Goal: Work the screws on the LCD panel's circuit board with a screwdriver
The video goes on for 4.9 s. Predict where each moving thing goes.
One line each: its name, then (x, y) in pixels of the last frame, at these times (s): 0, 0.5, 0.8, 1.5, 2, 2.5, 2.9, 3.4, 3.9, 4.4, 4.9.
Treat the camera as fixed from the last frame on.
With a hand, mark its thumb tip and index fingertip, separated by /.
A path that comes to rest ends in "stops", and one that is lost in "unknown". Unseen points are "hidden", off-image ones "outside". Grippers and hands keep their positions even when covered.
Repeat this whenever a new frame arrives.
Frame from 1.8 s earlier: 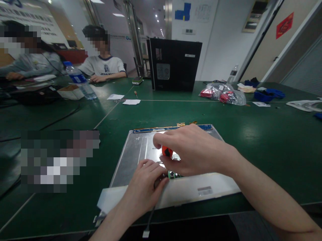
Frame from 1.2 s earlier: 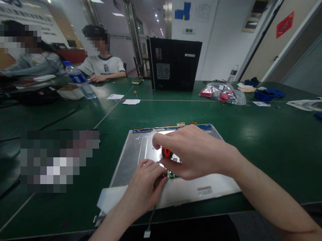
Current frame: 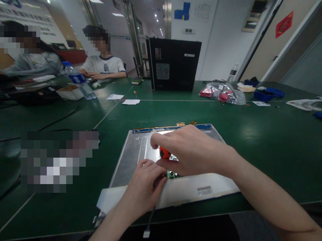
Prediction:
orange and black screwdriver: (165, 153) (165, 154) (165, 154) (174, 140) (196, 124) (201, 127) (201, 127) (201, 128) (204, 124) (203, 126) (225, 123)
left hand: (163, 177)/(167, 179) (162, 179)/(166, 180) (162, 179)/(166, 180) (160, 180)/(166, 179) (156, 170)/(159, 171) (163, 147)/(162, 145) (160, 145)/(160, 148) (163, 147)/(163, 148) (199, 165)/(199, 166) (201, 171)/(200, 171) (201, 186)/(203, 182)
right hand: (160, 162)/(158, 153) (160, 163)/(157, 152) (158, 164)/(157, 152) (168, 148)/(166, 136) (196, 127)/(203, 123) (202, 128)/(208, 128) (202, 128)/(207, 127) (202, 129)/(207, 128) (207, 126)/(212, 125) (206, 128)/(211, 127) (225, 117)/(228, 118)

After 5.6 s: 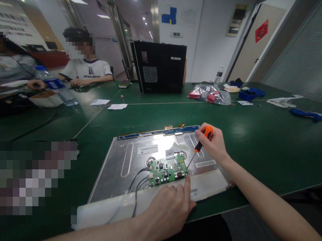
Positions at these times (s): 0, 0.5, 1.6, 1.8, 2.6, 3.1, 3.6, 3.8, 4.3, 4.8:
orange and black screwdriver: (200, 145) (199, 148) (199, 149) (199, 149) (198, 147) (200, 144) (203, 144) (203, 144) (204, 145) (201, 153)
left hand: (192, 204)/(191, 178) (191, 204)/(190, 178) (190, 203)/(187, 181) (191, 203)/(186, 181) (184, 179)/(182, 177) (183, 175)/(182, 172) (184, 174)/(186, 175) (183, 175)/(188, 177) (183, 178)/(187, 174) (186, 185)/(181, 189)
right hand: (195, 131)/(201, 140) (193, 134)/(200, 142) (193, 137)/(199, 144) (193, 138)/(199, 144) (192, 135)/(198, 141) (194, 132)/(200, 140) (197, 131)/(203, 138) (197, 131)/(203, 138) (196, 134)/(202, 141) (193, 145)/(200, 150)

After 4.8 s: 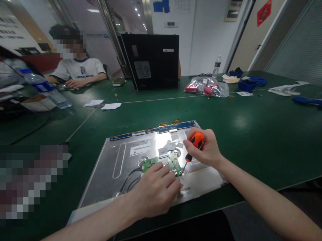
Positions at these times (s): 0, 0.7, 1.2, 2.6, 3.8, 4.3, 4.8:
orange and black screwdriver: (192, 151) (192, 152) (192, 152) (178, 150) (183, 149) (181, 151) (180, 154)
left hand: (179, 184)/(175, 188) (183, 191)/(183, 182) (185, 193)/(184, 179) stops
right hand: (183, 143)/(190, 149) (185, 144)/(193, 149) (186, 144)/(193, 149) (172, 151)/(181, 150) (174, 153)/(190, 145) (176, 156)/(182, 150) (179, 157)/(177, 152)

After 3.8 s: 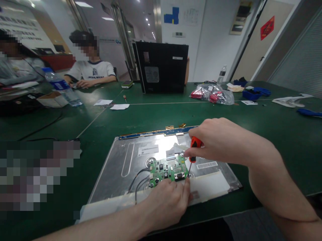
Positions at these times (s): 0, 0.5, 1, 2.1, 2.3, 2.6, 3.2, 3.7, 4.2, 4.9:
orange and black screwdriver: (194, 151) (192, 153) (192, 155) (193, 155) (194, 154) (192, 155) (193, 155) (192, 157) (193, 157) (193, 152)
right hand: (185, 154)/(201, 148) (187, 157)/(192, 151) (190, 158)/(188, 153) (196, 156)/(193, 154) (193, 159)/(195, 152) (196, 157)/(191, 154) (194, 156)/(191, 153) (196, 158)/(191, 155) (196, 158)/(192, 156) (188, 155)/(190, 148)

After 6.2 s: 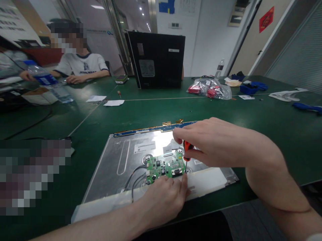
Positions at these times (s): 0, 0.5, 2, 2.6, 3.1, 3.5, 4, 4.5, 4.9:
right hand: (188, 151)/(185, 148) (188, 151)/(185, 148) (186, 156)/(188, 148) (191, 157)/(191, 151) (191, 156)/(191, 152) (187, 155)/(190, 148) (188, 153)/(193, 149) (185, 153)/(184, 143) (189, 152)/(184, 149)

